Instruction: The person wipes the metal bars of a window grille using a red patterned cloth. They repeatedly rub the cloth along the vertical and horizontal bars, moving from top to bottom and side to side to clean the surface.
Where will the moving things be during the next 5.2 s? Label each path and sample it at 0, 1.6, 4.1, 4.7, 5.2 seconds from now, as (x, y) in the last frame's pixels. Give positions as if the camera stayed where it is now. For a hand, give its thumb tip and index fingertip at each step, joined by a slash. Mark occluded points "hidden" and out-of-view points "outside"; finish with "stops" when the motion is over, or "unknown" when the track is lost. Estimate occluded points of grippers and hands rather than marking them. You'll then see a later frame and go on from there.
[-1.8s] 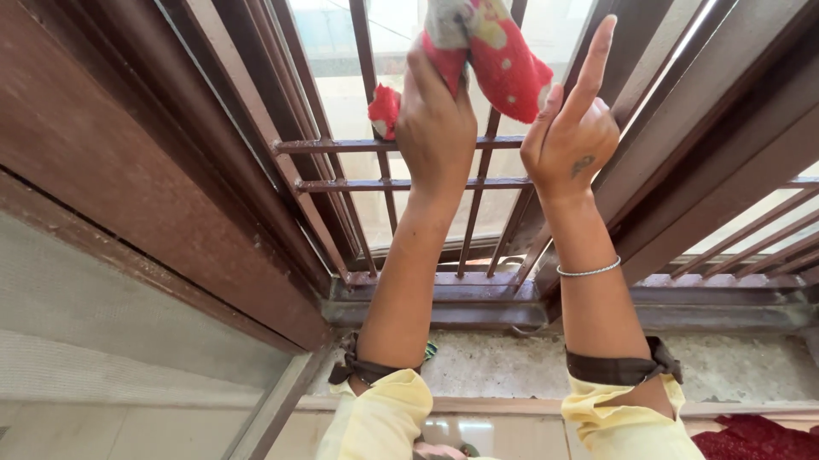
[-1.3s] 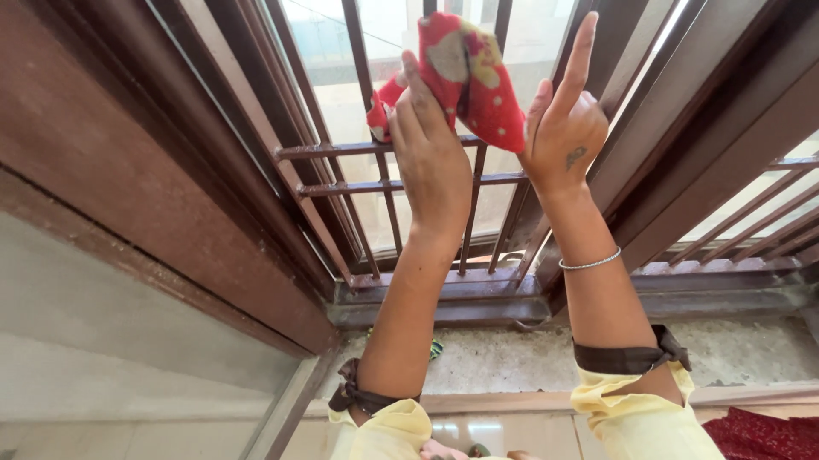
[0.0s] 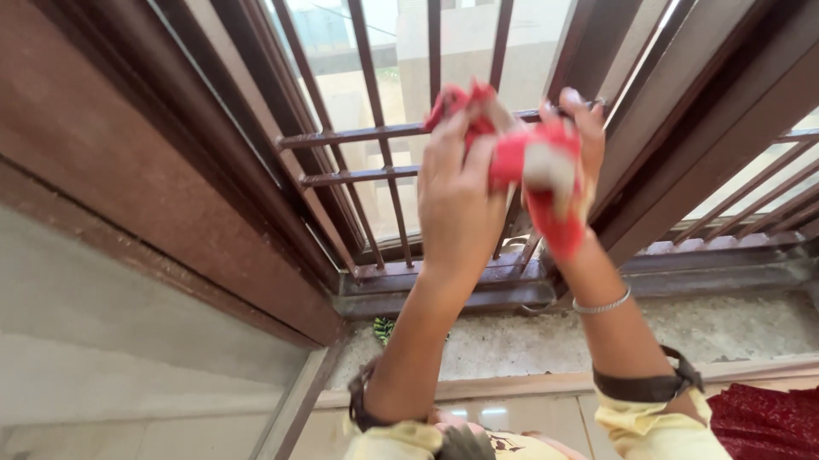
red patterned cloth: (525, 156) (625, 89) (359, 125) (366, 165) (350, 116)
left hand: (502, 174)/(494, 134) (418, 256)/(442, 258) outside/(289, 21) (320, 42)/(311, 40) (333, 115)/(300, 77)
right hand: (514, 146)/(540, 111) (573, 7)/(576, 20) (560, 26)/outside (558, 28)/(581, 22) (561, 32)/(599, 1)

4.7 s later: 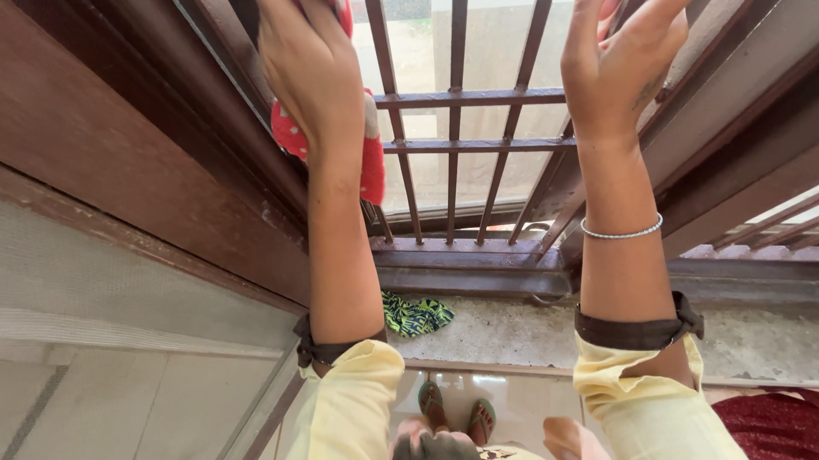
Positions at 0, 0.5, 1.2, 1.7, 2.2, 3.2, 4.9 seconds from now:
red patterned cloth: (358, 138) (330, 85) (347, 57) (394, 74) (445, 56) (461, 108) hidden
left hand: outside (311, 83)/(270, 36) outside (389, 80)/(368, 49) outside (468, 142)/(462, 82) outside
right hand: outside outside outside outside outside outside (722, 153)/(676, 116)

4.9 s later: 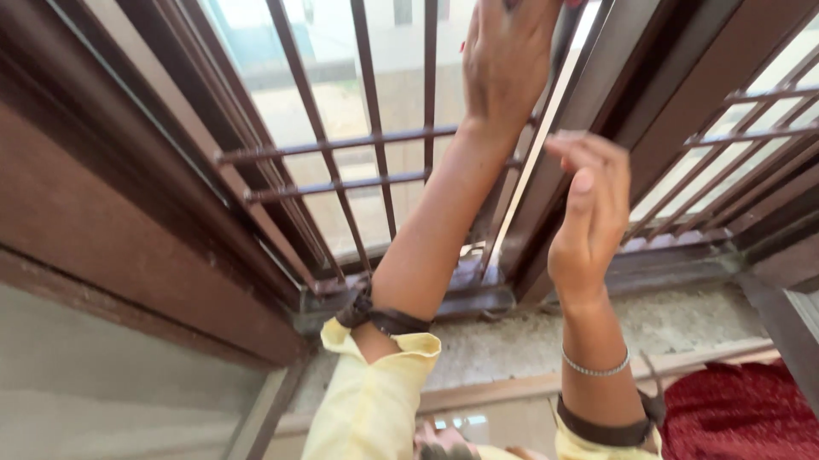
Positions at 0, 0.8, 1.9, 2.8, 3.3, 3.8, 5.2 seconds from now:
red patterned cloth: hidden (525, 22) (125, 81) (235, 82) (304, 63) (362, 47) (442, 49)
left hand: (547, 14)/outside (499, 51)/(507, 1) outside (225, 86)/(182, 61) unknown
right hand: (591, 172)/(555, 146) (527, 190)/(502, 190) (439, 18)/(497, 10) (431, 6)/outside (444, 21)/(497, 11) (441, 17)/(490, 32) (452, 34)/(509, 25)

